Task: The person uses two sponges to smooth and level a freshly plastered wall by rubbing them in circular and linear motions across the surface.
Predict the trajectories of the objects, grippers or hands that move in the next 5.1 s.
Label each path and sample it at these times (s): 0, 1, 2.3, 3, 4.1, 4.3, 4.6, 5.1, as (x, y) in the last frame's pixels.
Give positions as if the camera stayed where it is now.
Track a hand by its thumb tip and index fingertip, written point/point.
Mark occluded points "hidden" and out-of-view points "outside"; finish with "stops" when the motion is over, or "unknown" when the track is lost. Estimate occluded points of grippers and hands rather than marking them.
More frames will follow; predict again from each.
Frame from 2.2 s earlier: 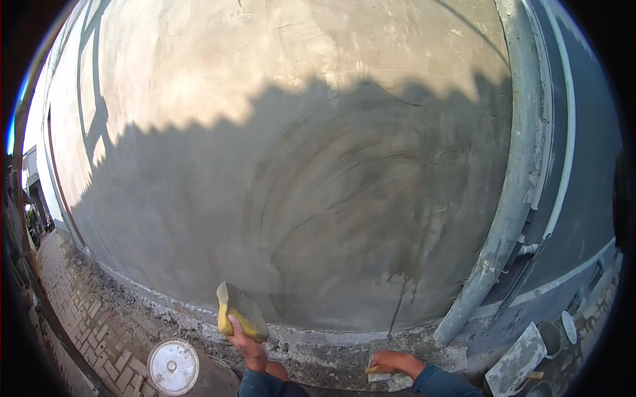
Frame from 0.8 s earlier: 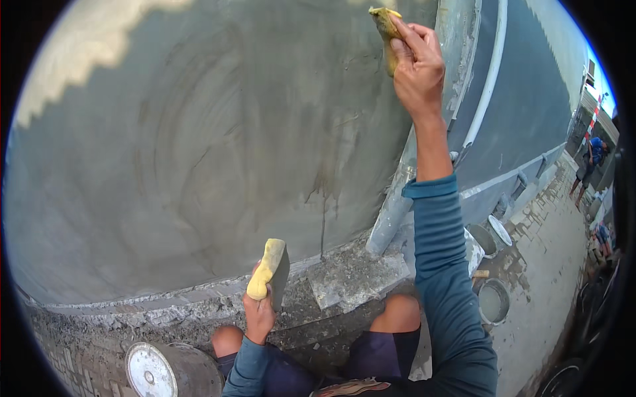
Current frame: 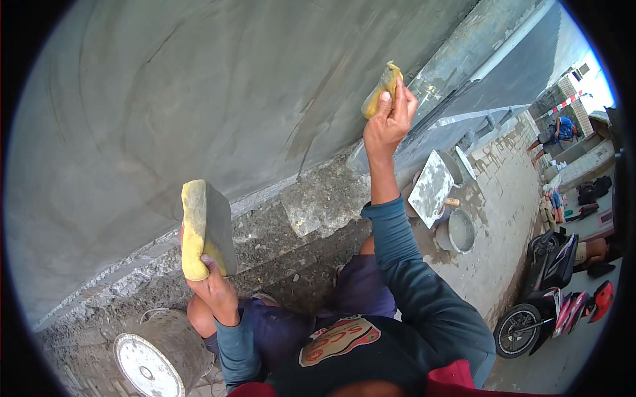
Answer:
large yellow sponge: (206, 228) (196, 239) (204, 229) (196, 240) (168, 259) (169, 257) (165, 269) (164, 267)
small yellow sponge: (382, 91) (249, 201) (247, 210) (301, 186) (341, 91) (210, 185) (341, 113) (287, 181)
left hand: (201, 249)/(187, 229) (180, 265)/(169, 248) (189, 254)/(181, 237) (181, 264)/(171, 250) (164, 294)/(151, 275) (165, 292)/(152, 274) (162, 303)/(150, 285) (158, 302)/(147, 282)
right hand: (378, 98)/(390, 82) (265, 185)/(262, 181) (259, 191)/(254, 190) (303, 173)/(299, 168) (332, 98)/(346, 79) (230, 188)/(210, 175) (331, 121)/(339, 101) (289, 184)/(289, 167)

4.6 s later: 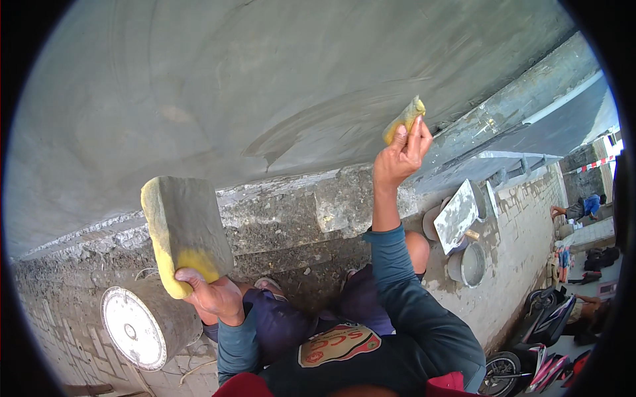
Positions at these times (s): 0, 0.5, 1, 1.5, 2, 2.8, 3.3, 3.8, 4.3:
large yellow sponge: (186, 233) (186, 231) (180, 234) (156, 252) (134, 267) (237, 191) (201, 271) (171, 279) (177, 282)
small yellow sponge: (403, 121) (329, 174) (219, 199) (252, 183) (309, 175) (347, 174) (223, 190) (189, 194) (279, 176)
left hand: (174, 269)/(163, 246) (171, 267)/(162, 241) (165, 272)/(155, 249) (144, 297)/(132, 272) (121, 310)/(114, 288) (228, 180)/(232, 177) (187, 271)/(189, 262) (154, 286)/(157, 275) (161, 286)/(163, 278)
right hand: (392, 126)/(404, 109) (330, 177)/(335, 161) (230, 196)/(232, 182) (253, 178)/(260, 175) (303, 169)/(314, 167) (350, 168)/(357, 159) (219, 182)/(230, 179) (194, 187)/(188, 184) (283, 168)/(293, 170)

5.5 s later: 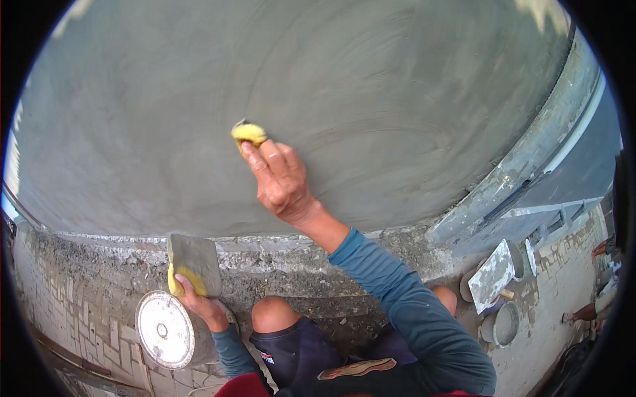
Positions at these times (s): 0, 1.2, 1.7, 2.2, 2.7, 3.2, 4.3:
large yellow sponge: (194, 265) (196, 281) (195, 284) (198, 282) (178, 198) (388, 232) (342, 284)
small yellow sponge: (249, 135) (364, 139) (294, 178) (194, 207) (378, 218) (493, 156) (267, 26)
left hand: (177, 275)/(175, 264) (180, 290)/(178, 278) (177, 293)/(178, 281) (182, 290)/(181, 280) (173, 189)/(168, 189) (387, 233)/(381, 225) (350, 277)/(348, 276)
right hand: (273, 159)/(264, 143) (349, 158)/(348, 142) (310, 192)/(292, 174) (197, 214)/(187, 205) (388, 229)/(385, 215) (494, 159)/(504, 146) (285, 46)/(248, 13)

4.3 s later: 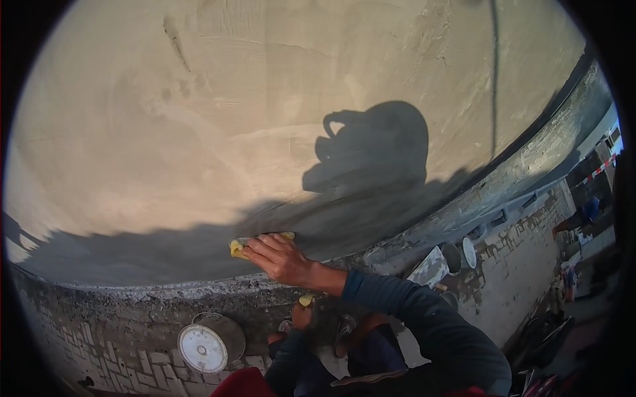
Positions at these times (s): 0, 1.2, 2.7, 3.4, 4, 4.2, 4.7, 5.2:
large yellow sponge: (307, 302) (239, 374) hidden hidden (172, 342) (168, 368) (161, 383) (153, 388)
small yellow sponge: (256, 244) outside (452, 265) (492, 65) hidden hidden hidden hidden
left hand: (311, 298)/(310, 296) (227, 368)/(225, 355) unknown

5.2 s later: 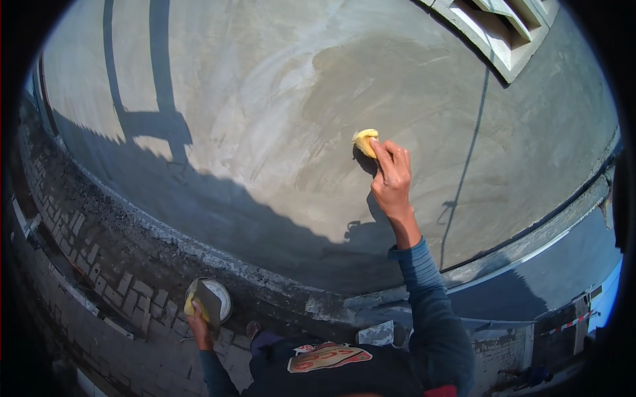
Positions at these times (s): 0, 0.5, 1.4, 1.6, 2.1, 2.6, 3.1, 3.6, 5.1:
large yellow sponge: (202, 303) (222, 280) (230, 294) (214, 311) (213, 292) (237, 264) (346, 92) (280, 225) (294, 195)
small yellow sponge: (366, 143) (318, 223) (320, 217) (351, 183) (322, 231) (288, 192) (315, 234) (428, 196) (384, 316)
left hand: (194, 297)/(196, 292) (213, 280)/(215, 275) (217, 290)/(219, 286) (204, 305)/(206, 300) (202, 289)/(204, 283) (231, 265)/(232, 260) (336, 132)/(354, 85) (290, 238)/(287, 216) (314, 187)/(296, 182)
right hand: (383, 165)/(374, 141) (334, 226)/(321, 213) (329, 218)/(321, 198) (354, 204)/(350, 182) (332, 241)/(324, 224) (290, 200)/(284, 185) (325, 242)/(315, 228) (427, 197)/(433, 181) (384, 317)/(381, 309)

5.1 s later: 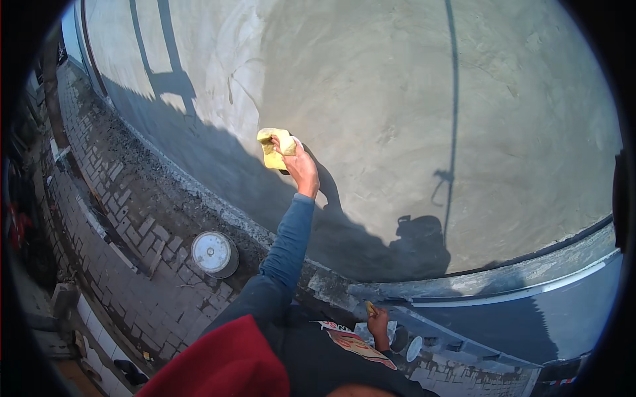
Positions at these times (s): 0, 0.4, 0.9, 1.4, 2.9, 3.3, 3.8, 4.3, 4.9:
large yellow sponge: (277, 148) (402, 74) (280, 77) (478, 36) outside stops
small yellow sponge: (372, 310) (363, 291) (370, 332) (369, 261) (514, 67) outside (487, 18) (489, 37) (415, 0)
left hand: (297, 141)/(282, 136) (393, 104)/(413, 70) (305, 63)/(285, 56) (449, 66)/(487, 48) outside outside stops
right hand: (371, 311)/(370, 302) (363, 296)/(362, 287) (371, 328)/(371, 321) (374, 268)/(374, 256) (488, 70)/(509, 48) outside (464, 31)/(494, 12) (481, 64)/(491, 19) (431, 37)/outside

